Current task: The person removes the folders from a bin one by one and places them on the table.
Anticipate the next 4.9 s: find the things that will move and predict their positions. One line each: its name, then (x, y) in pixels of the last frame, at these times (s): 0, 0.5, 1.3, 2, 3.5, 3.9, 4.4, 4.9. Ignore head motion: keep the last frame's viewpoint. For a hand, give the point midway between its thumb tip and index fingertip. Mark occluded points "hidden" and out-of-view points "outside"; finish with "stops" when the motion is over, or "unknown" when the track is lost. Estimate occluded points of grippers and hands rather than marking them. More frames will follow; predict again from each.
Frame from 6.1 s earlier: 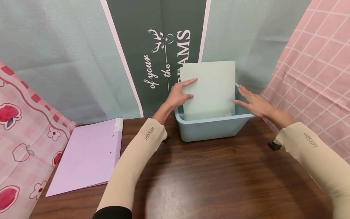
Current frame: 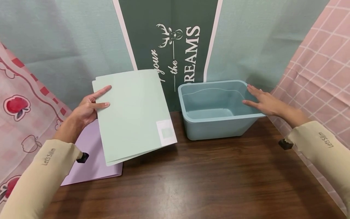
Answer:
light green folder: (133, 115) (142, 124) (149, 132) (150, 139) (152, 140) stops
left hand: (111, 94) (124, 103) (135, 112) (136, 121) (137, 124) stops

